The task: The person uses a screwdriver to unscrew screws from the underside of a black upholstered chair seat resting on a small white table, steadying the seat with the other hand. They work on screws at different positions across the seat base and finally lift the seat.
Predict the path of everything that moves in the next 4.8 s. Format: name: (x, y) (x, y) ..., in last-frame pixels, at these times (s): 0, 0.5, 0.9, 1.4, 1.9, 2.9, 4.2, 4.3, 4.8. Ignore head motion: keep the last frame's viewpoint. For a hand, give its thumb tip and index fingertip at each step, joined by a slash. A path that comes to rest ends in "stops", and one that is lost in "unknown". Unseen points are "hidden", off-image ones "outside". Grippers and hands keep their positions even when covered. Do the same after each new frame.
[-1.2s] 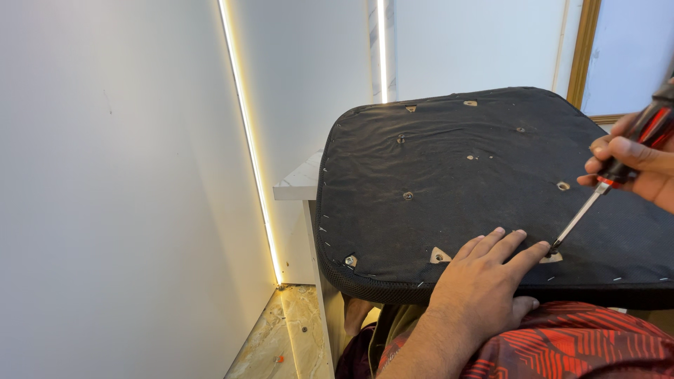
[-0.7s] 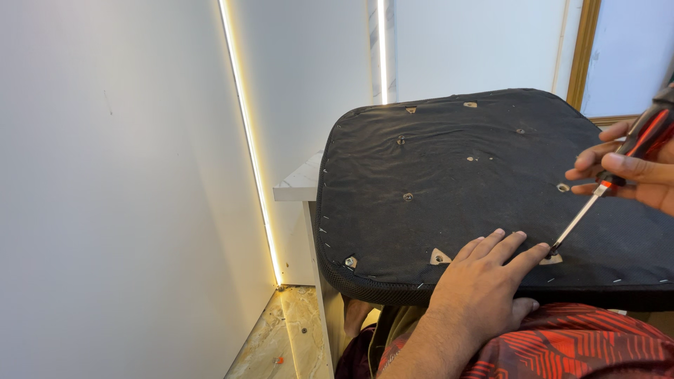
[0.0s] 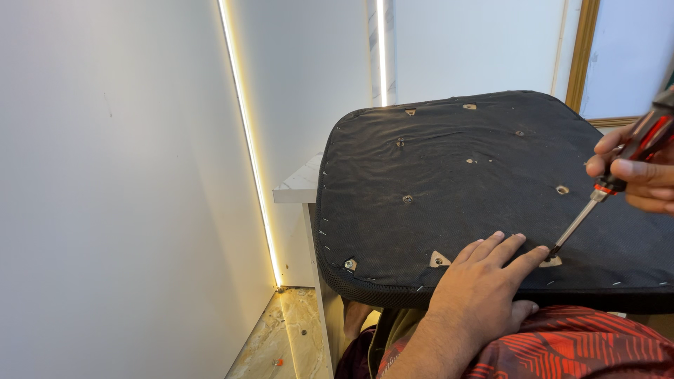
right hand: (619, 153)/(596, 147) (620, 156)/(602, 138) (625, 158)/(607, 143) (606, 160)/(602, 159) (619, 153)/(608, 132) (613, 158)/(589, 155) (617, 159)/(599, 150) (627, 152)/(603, 140) (631, 157)/(609, 139)

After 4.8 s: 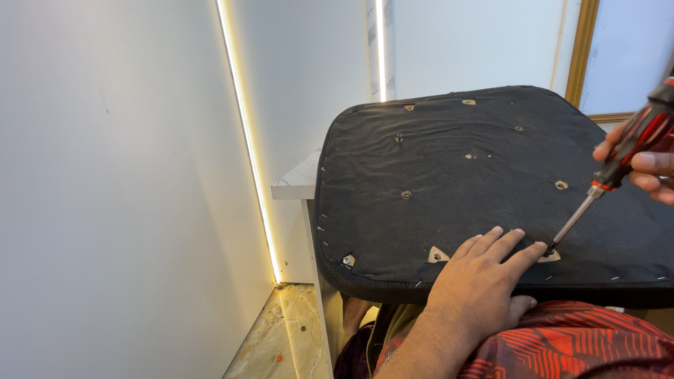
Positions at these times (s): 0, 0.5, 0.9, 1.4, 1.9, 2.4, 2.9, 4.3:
left hand: (534, 306)/(540, 244) (535, 309)/(542, 245) (536, 307)/(542, 246) (532, 306)/(539, 243) (532, 305)/(538, 245) (532, 306)/(540, 244) (533, 306)/(541, 246) (519, 311)/(521, 233)
right hand: (632, 155)/(610, 137) (615, 162)/(603, 148) (615, 163)/(596, 148) (628, 159)/(608, 142) (606, 159)/(598, 163) (624, 155)/(613, 141) (625, 156)/(609, 142) (626, 166)/(608, 148)

